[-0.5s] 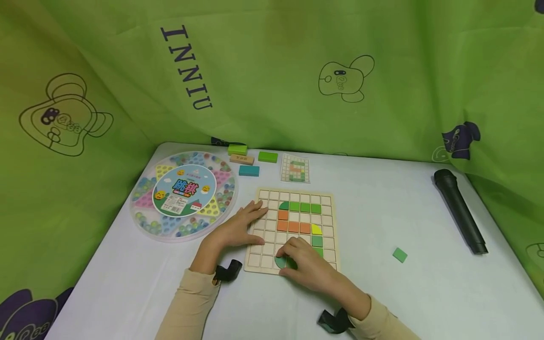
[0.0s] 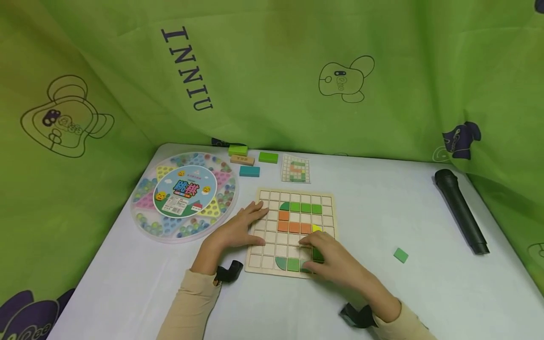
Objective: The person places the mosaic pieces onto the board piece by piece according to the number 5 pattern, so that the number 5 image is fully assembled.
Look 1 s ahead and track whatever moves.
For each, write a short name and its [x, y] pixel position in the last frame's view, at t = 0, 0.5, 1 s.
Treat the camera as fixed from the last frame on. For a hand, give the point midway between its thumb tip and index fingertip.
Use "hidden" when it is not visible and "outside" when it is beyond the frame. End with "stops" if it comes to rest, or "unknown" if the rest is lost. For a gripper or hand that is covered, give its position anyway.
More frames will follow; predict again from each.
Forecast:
green square mosaic tile: [400, 254] [400, 254] [388, 249]
right hand: [302, 256] [399, 251] [390, 253]

